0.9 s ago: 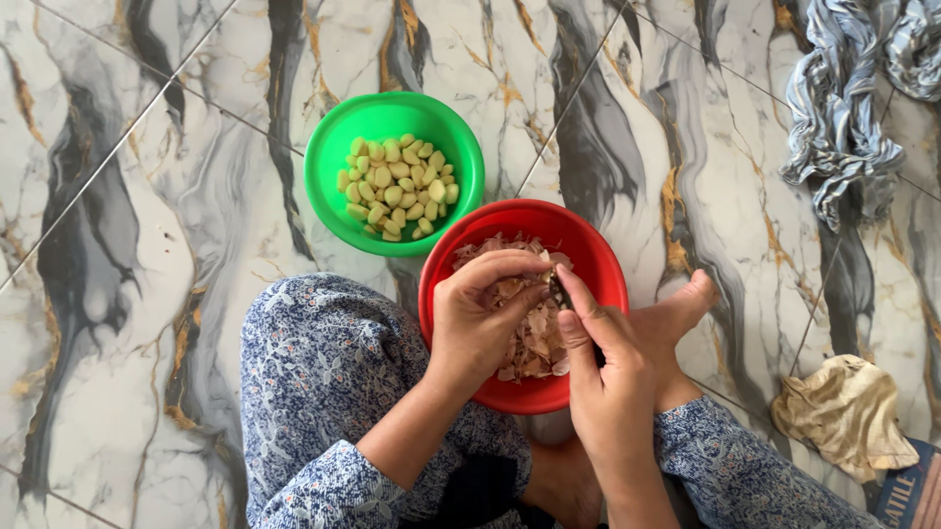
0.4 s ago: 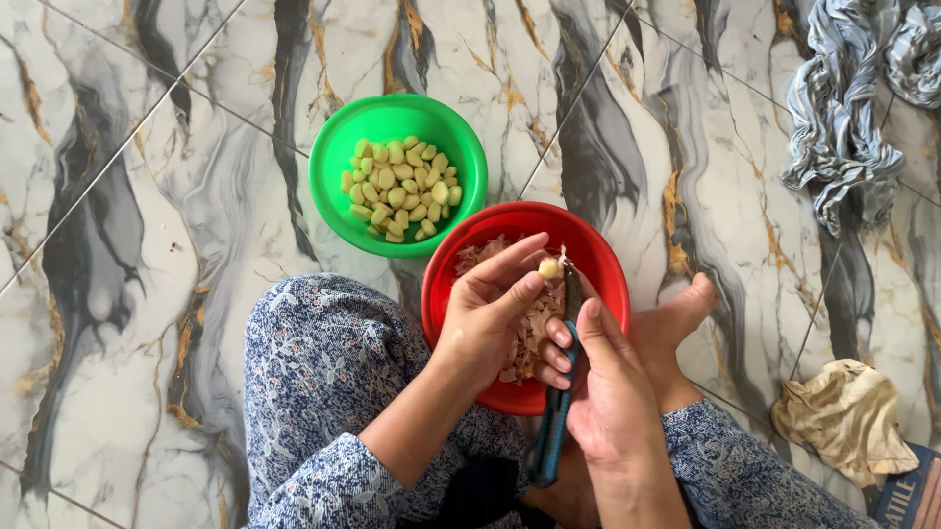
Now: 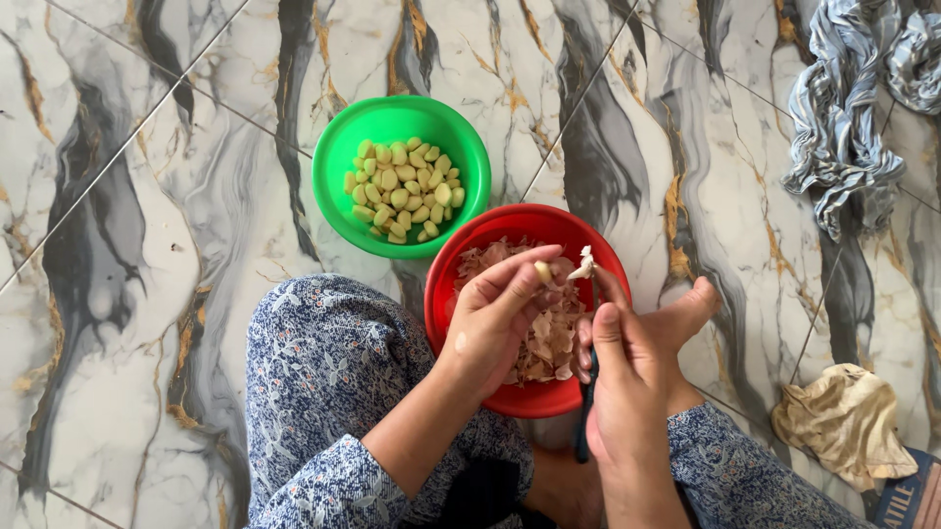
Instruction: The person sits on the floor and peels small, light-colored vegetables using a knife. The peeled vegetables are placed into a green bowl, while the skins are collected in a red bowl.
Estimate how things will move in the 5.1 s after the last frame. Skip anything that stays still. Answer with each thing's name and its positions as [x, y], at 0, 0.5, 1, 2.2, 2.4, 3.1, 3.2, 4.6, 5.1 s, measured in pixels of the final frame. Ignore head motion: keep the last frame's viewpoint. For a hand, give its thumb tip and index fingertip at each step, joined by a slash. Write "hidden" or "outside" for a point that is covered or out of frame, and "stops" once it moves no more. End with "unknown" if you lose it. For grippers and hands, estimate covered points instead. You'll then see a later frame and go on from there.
small knife with blue-black handle: [591, 364] [566, 304] [598, 312] [619, 357] [627, 351] [600, 356] [602, 351] [585, 387] [588, 378]
left hand: [532, 273]/[552, 250] [536, 281]/[541, 266] [538, 274]/[552, 261] [475, 353]/[471, 340] [470, 325]/[469, 303] [524, 316]/[516, 307] [536, 312]/[530, 303] [565, 320]/[571, 299] [568, 321]/[559, 277]
right hand: [603, 309]/[589, 274] [564, 318]/[566, 271] [585, 313]/[584, 275] [608, 346]/[611, 310] [615, 344]/[607, 320] [590, 340]/[588, 308] [590, 338]/[582, 307] [592, 318]/[573, 312] [599, 315]/[580, 319]

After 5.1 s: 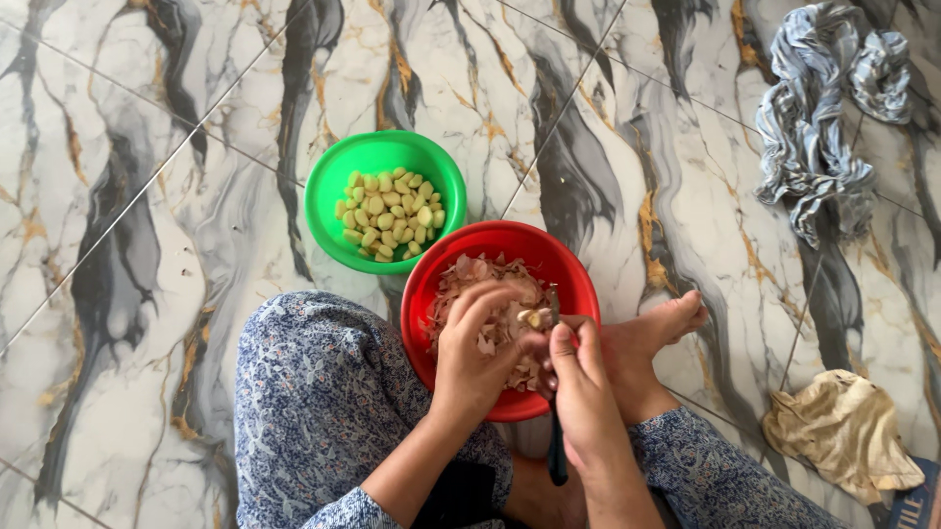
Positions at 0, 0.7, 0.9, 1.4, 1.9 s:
small knife with blue-black handle: [554, 388] [535, 331] [548, 327] [546, 328] [535, 333]
plump garlic clove: [534, 319] [516, 305] [518, 312] [502, 306] [505, 313]
left hand: [528, 334]/[515, 292] [519, 315]/[526, 296] [518, 316]/[526, 296] [510, 311]/[510, 281] [510, 321]/[504, 296]
right hand: [561, 328]/[546, 333] [533, 346]/[533, 296] [545, 337]/[542, 300] [535, 347]/[538, 299] [540, 351]/[539, 313]

